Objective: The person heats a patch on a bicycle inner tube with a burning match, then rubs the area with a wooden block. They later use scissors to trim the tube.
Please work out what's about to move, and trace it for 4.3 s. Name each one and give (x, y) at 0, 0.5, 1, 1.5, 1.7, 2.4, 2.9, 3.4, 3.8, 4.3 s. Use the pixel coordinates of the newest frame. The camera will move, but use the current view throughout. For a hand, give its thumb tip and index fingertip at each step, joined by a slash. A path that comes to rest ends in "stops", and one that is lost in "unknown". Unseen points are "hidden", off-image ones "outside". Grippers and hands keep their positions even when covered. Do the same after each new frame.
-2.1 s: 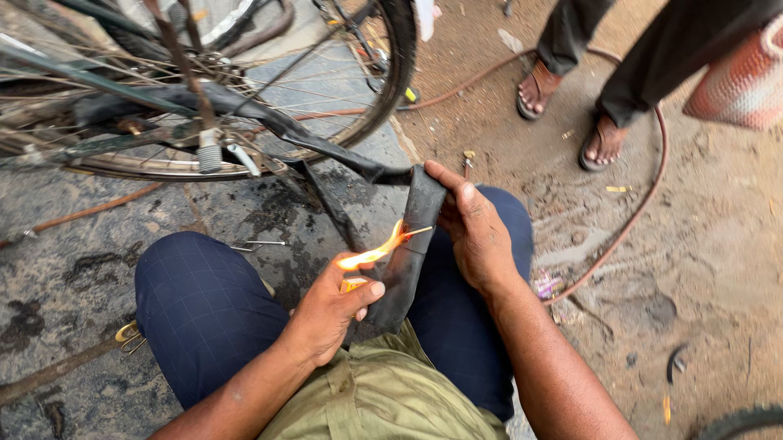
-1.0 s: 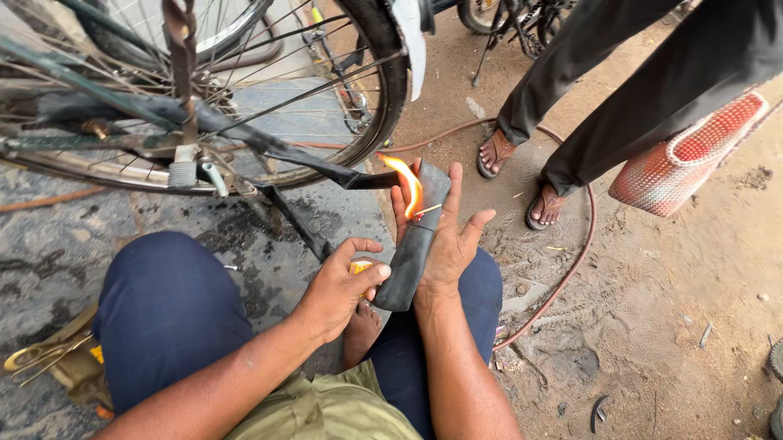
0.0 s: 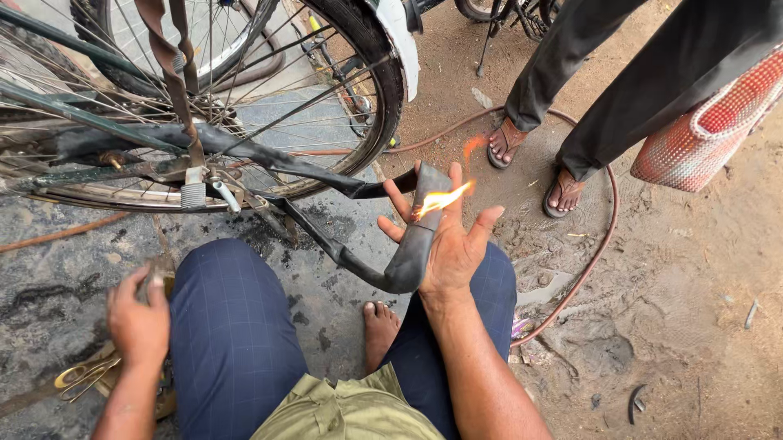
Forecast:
wooden matchstick: (432, 205) (434, 206) (426, 226) (428, 233) (428, 233) (421, 224) (422, 226) (423, 235) (427, 239) (432, 228)
small black rubber patch: (423, 216) (421, 216) (415, 231) (416, 237) (416, 236) (408, 228) (410, 230) (414, 233) (419, 233) (422, 234)
left hand: (160, 286)/(136, 275) (406, 258)/(400, 263) (409, 265)/(417, 271) (412, 276)/(412, 273) (414, 277)/(415, 270) (407, 267)/(413, 247) (408, 269)/(415, 244) (415, 271)/(419, 235) stops
right hand: (506, 215)/(453, 163) (503, 217)/(456, 169) (495, 207)/(439, 183) (495, 204)/(441, 187) (494, 198)/(439, 187) (437, 222)/(436, 215) (435, 231)/(435, 222) (438, 241)/(435, 222) (433, 242)/(437, 238) (451, 233)/(455, 218)

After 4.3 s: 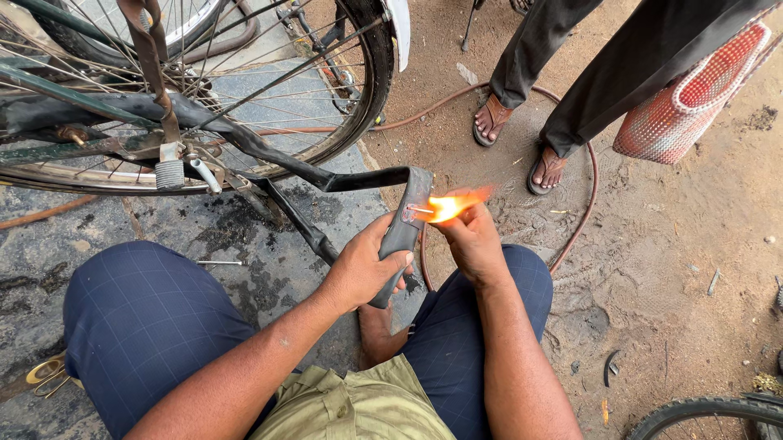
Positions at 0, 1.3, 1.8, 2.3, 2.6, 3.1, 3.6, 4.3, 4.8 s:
wooden matchstick: (421, 209) (419, 209) (423, 216) (426, 223) (425, 224) (429, 224) (432, 226) (433, 223) (428, 207)
small black rubber patch: (411, 215) (408, 215) (412, 221) (415, 223) (417, 224) hidden hidden (424, 225) (420, 214)
left hand: (409, 257)/(409, 217) (403, 254)/(396, 248) (399, 255)/(388, 244) (399, 257)/(387, 237) (400, 258)/(388, 241) (400, 259)/(390, 247) (400, 261)/(393, 246) (417, 267)/(404, 243) (424, 254)/(409, 233)
right hand: (440, 213)/(444, 198) (481, 163)/(429, 156) (500, 161)/(444, 153) (497, 163)/(445, 156) (497, 162)/(445, 156) (499, 163)/(446, 156) (499, 162)/(447, 156) (482, 160)/(426, 166) (450, 164)/(400, 185)

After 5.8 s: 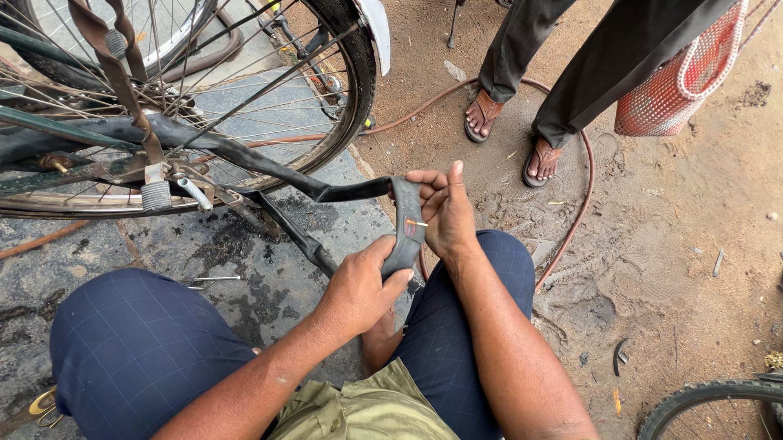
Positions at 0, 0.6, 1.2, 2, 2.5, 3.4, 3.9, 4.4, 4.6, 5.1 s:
black bicycle inner tube: (407, 210) (397, 204) (418, 228) stops
wooden matchstick: (418, 224) (402, 224) (424, 245) (420, 241) (418, 256) (420, 248) (426, 243) (421, 249) (422, 243) (420, 258)
small black rubber patch: (411, 231) (389, 229) (411, 249) (412, 249) (412, 247) (414, 251) (415, 251) (415, 254) (415, 251) (414, 247)
left hand: (409, 273)/(396, 254) (389, 266)/(390, 259) (411, 285)/(410, 283) (411, 283)/(406, 279) (413, 284)/(407, 277) (415, 289)/(409, 278) stops
right hand: (462, 164)/(410, 178) (468, 165)/(416, 156) (450, 255)/(453, 239) (432, 246)/(436, 242) (429, 262)/(436, 256) (430, 253)/(436, 249) (435, 251)/(441, 249) (432, 255)/(438, 252) (435, 252)/(439, 250) (431, 265)/(437, 260)

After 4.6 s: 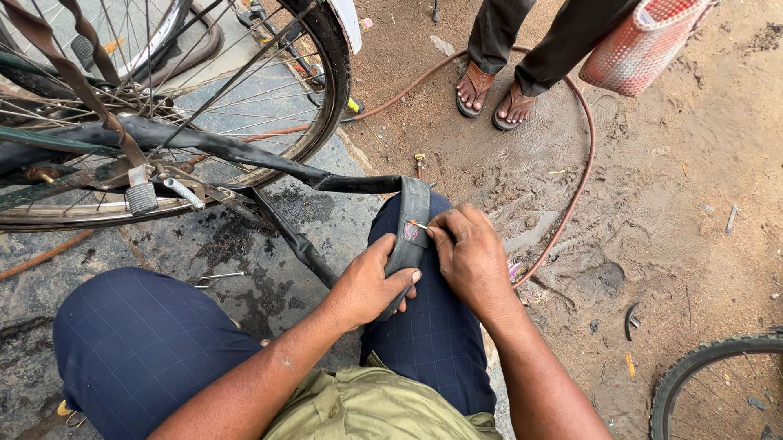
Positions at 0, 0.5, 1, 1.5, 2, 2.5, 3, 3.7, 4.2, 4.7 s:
wooden matchstick: (418, 225) (417, 240) (415, 226) (415, 227) (412, 241) (417, 232) (418, 224) (412, 235) (415, 222) (418, 224)

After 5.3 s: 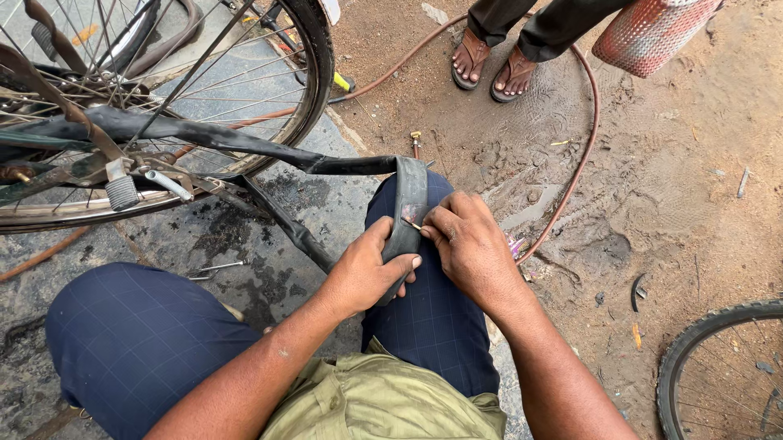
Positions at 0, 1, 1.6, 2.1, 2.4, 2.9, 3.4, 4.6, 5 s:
black bicycle inner tube: (411, 192) (411, 193) (411, 194) (412, 193) (413, 191) (381, 187) (396, 187) (382, 189) (374, 190)
wooden matchstick: (414, 225) (421, 216) (422, 212) (415, 216) (413, 225) (538, 266) hidden hidden hidden
small black rubber patch: (410, 215) (412, 218) (411, 218) (412, 216) (412, 213) (387, 207) (403, 207) (383, 217) (373, 212)
left hand: (416, 258)/(405, 247) (416, 260)/(404, 247) (416, 259)/(404, 247) (417, 258)/(405, 246) (417, 256)/(406, 244) (387, 252)/(380, 234) (389, 238)/(391, 234) (385, 242)/(373, 236) (379, 239)/(373, 231)
right hand: (424, 232)/(428, 225) (431, 223)/(436, 219) (431, 218)/(439, 217) (423, 223)/(431, 218) (425, 234)/(431, 228) (550, 280)/(553, 271) (504, 302)/(506, 302) (394, 217)/(397, 206) (389, 212)/(392, 201)

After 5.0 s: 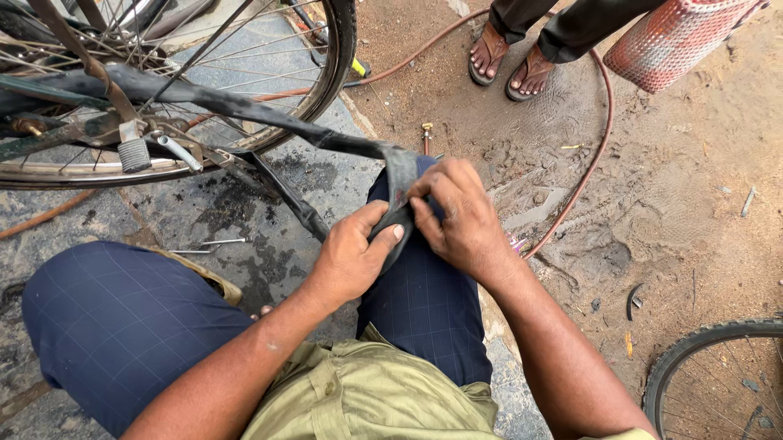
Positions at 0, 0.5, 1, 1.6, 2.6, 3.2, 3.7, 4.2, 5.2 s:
black bicycle inner tube: (400, 178) (400, 180) (404, 183) (394, 211) (310, 193) (394, 223) (422, 214) (436, 216) (392, 220)
small black rubber patch: (404, 200) (403, 200) (416, 205) (422, 177) hidden (648, 342) stops
dark rectangular rubbing block: (493, 275) (493, 275) (493, 275) (493, 275) (493, 275) (493, 275) (493, 275) (493, 275) (464, 276)
left hand: (400, 228)/(394, 220) (401, 231)/(395, 222) (403, 239)/(398, 222) (396, 241)/(391, 226) (346, 215)/(348, 198) (394, 257)/(386, 214) (419, 269)/(386, 275) (430, 286)/(396, 287) unknown
right hand: (415, 202)/(420, 191) (407, 236)/(401, 205) (417, 196)/(423, 190) (415, 170)/(423, 169) (675, 342)/(680, 357) (441, 163)/(405, 158) (468, 176)/(491, 143) (531, 161)/(546, 125) (459, 280)/(483, 285)

